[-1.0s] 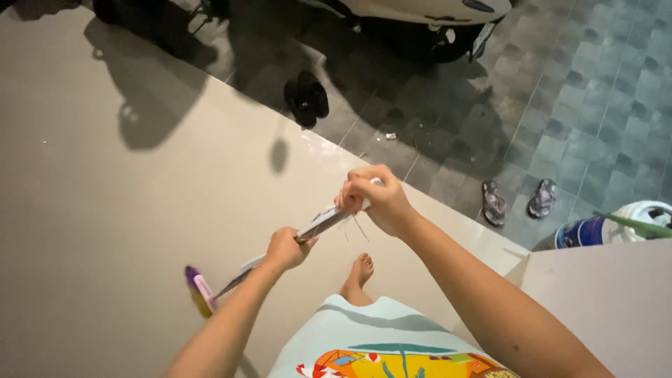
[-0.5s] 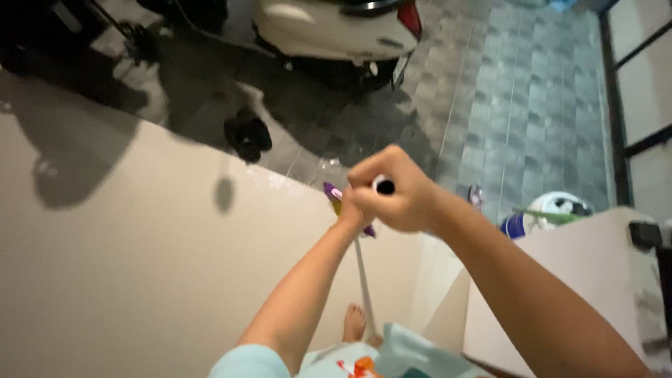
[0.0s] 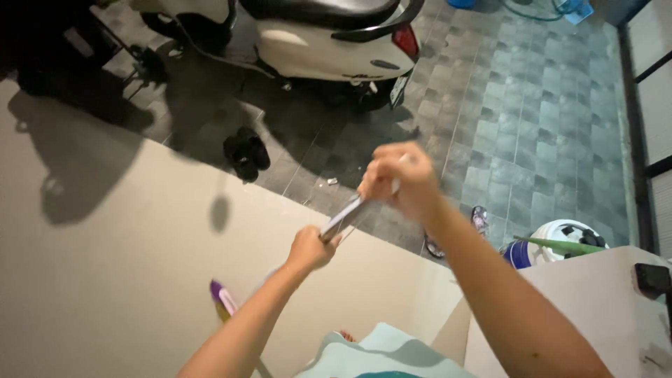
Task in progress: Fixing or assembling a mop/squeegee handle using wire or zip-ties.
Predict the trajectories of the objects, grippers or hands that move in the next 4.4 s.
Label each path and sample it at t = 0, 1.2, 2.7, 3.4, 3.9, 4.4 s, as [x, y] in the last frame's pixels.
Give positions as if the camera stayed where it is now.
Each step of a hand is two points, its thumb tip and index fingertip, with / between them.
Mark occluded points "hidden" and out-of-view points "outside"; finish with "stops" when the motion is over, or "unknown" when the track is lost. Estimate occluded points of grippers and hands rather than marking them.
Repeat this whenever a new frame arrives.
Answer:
purple broom with metal handle: [323, 235] [195, 277] [438, 159] [303, 111] [296, 98] [320, 82]
left hand: [343, 234]/[325, 242] [220, 275]/[216, 279] [428, 181]/[421, 183] [315, 139]/[305, 142] [302, 126]/[294, 129] [324, 111]/[317, 114]
right hand: [384, 159]/[395, 172] [235, 233]/[235, 247] [538, 117]/[538, 140] [360, 25]/[366, 42] [337, 23]/[341, 33] [356, 14]/[359, 24]

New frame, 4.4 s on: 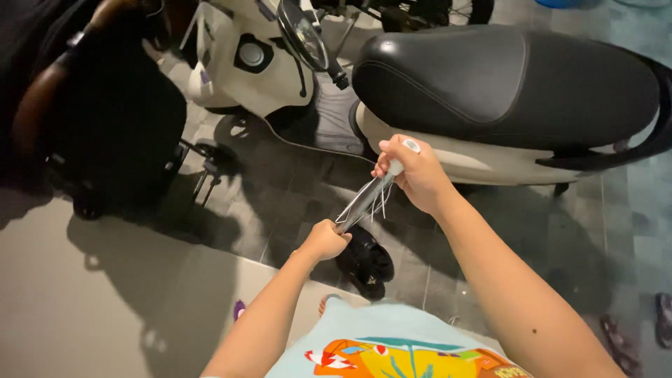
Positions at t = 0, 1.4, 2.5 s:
purple broom with metal handle: [340, 226] [354, 217] [487, 252]
left hand: [349, 237]/[341, 239] [358, 227]/[352, 229] [479, 267]/[467, 266]
right hand: [383, 143]/[391, 157] [428, 141]/[436, 156] outside

